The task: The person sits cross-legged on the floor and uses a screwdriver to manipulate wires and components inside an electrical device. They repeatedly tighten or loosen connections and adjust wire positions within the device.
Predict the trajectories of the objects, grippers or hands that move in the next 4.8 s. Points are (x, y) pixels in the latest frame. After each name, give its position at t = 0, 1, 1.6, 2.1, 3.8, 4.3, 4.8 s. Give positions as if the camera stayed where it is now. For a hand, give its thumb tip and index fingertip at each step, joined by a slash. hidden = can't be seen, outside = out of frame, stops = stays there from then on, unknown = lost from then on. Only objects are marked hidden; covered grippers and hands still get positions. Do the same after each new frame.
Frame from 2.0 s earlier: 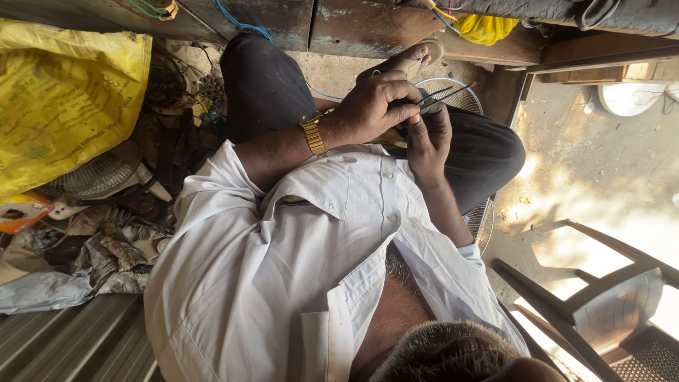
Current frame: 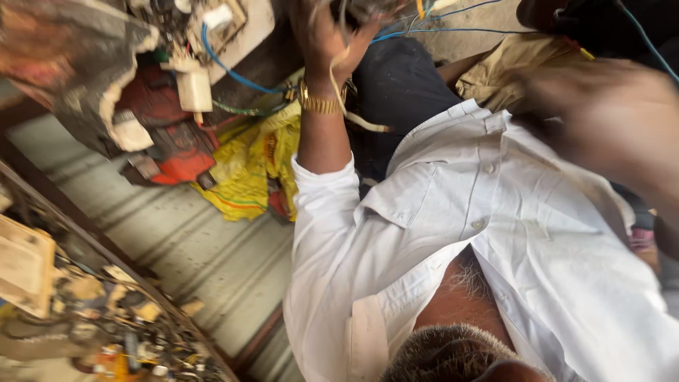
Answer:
electric motor stator with copper windings and loose wires: hidden (367, 20) (357, 16) (358, 13) (377, 11) (387, 4) outside
right hand: (532, 130)/(525, 80) (454, 92)/(448, 62) (450, 93)/(442, 66) (456, 98)/(446, 65) (443, 92)/(442, 62) (438, 89)/(441, 56) (446, 91)/(451, 59)

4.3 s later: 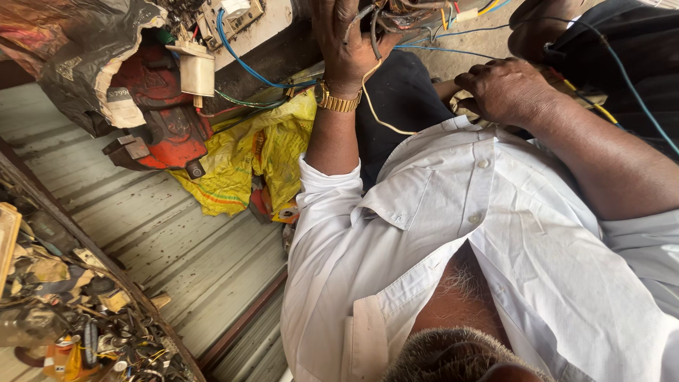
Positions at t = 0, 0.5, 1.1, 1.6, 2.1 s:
electric motor stator with copper windings and loose wires: (403, 16) (415, 9) hidden hidden (412, 7)
right hand: (438, 104)/(443, 74) (444, 107)/(451, 78) stops

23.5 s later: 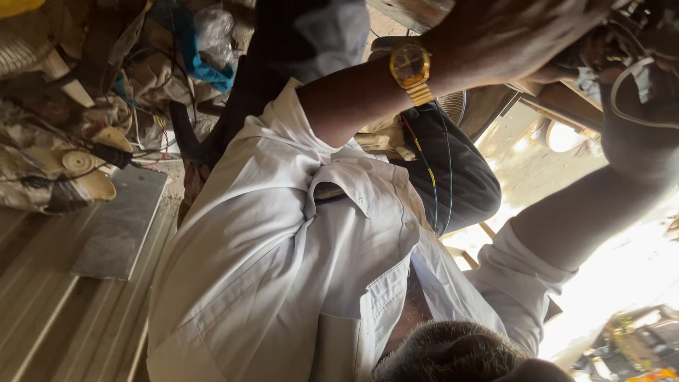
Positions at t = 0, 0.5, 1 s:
electric motor stator with copper windings and loose wires: (628, 48) (647, 51) (579, 63)
right hand: (613, 72)/(631, 42) (621, 73)/(644, 45) (586, 82)/(612, 54)

